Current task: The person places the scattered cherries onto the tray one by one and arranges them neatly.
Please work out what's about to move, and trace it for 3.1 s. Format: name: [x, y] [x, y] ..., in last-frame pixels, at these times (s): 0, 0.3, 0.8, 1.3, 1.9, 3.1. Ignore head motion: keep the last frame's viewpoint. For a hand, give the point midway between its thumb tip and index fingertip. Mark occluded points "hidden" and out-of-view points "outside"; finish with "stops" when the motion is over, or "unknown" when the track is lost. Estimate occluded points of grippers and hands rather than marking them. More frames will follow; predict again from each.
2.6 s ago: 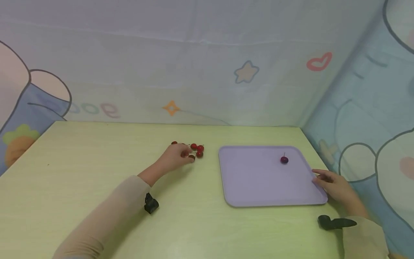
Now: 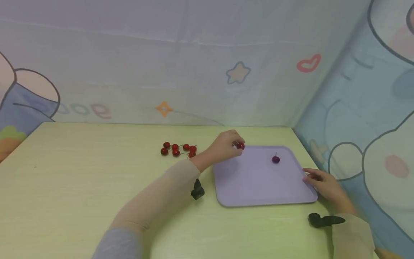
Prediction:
red cherry: [241, 146] [254, 143] [265, 148] [264, 152] [265, 156] [264, 159]
left hand: [239, 146] [252, 143] [262, 147] [260, 151] [260, 155] [258, 149]

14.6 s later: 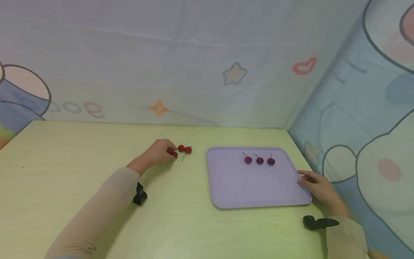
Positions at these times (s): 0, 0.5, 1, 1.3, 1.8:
red cherry: [174, 155] [174, 154] [181, 147] [192, 145] [215, 145]
left hand: [176, 153] [177, 153] [182, 146] [193, 143] [214, 144]

